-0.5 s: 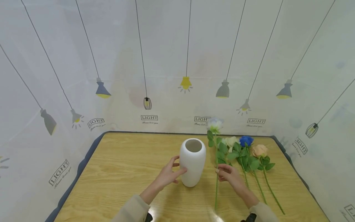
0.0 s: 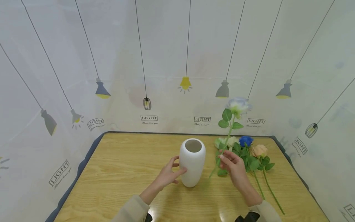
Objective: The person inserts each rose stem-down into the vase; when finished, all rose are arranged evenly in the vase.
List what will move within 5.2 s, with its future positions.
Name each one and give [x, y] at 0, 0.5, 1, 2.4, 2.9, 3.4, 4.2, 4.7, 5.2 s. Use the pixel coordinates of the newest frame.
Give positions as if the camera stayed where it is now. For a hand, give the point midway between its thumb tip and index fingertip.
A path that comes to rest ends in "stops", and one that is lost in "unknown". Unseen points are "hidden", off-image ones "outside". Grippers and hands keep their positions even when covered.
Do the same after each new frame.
pale blue rose: [238, 107] [269, 106] [259, 88] [175, 126] [180, 128] stops
light green rose: [220, 143] [220, 143] [220, 143] [220, 143] [220, 143] [220, 143] [220, 143] [220, 142] [220, 135]
right hand: [219, 152] [228, 132] [214, 130] [196, 147] [209, 144] [223, 154] [229, 172] [229, 171] [226, 164]

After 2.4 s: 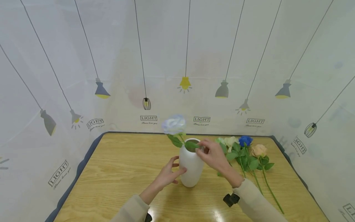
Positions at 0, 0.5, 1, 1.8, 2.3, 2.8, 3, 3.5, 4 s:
light green rose: [220, 141] [220, 141] [220, 141] [220, 141] [220, 142] [219, 135] [221, 129] [235, 115] [251, 107]
right hand: [196, 147] [209, 144] [223, 154] [228, 172] [229, 170] [225, 164] [224, 161] [224, 151] [230, 139]

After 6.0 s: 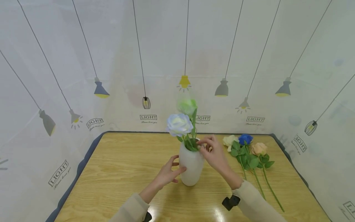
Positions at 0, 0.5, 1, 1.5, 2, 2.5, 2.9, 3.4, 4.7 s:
cream white rose: [230, 141] [230, 141] [230, 141] [230, 141] [230, 141] [230, 141] [229, 141] [228, 140] [241, 105]
right hand: [198, 144] [214, 143] [226, 149] [234, 154] [240, 160] [241, 166] [240, 170] [236, 166] [230, 143]

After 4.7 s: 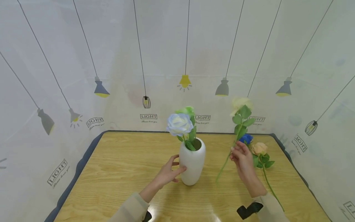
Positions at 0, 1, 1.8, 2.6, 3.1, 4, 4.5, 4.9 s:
cream white rose: [241, 105] [268, 76] [214, 84] [208, 127] stops
right hand: [231, 143] [231, 118] [203, 132] [208, 143] [224, 144] [245, 156] [253, 164] [252, 171]

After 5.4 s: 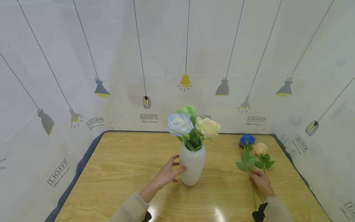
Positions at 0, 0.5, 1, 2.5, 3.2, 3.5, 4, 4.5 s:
dark blue rose: [247, 141] [245, 134] [238, 121] [264, 82] [264, 68] [219, 80] [199, 89] [213, 98]
right hand: [248, 170] [244, 164] [236, 158] [227, 128] [215, 125] [203, 134] [199, 142] [209, 139]

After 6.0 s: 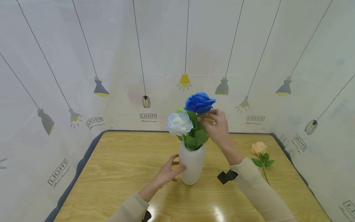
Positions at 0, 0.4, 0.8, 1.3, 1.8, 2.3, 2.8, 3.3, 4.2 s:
dark blue rose: [200, 103] [197, 111] [201, 110] stops
right hand: [200, 118] [197, 126] [201, 125] [225, 124] [244, 139] [256, 150] [267, 161] [265, 173] [257, 175]

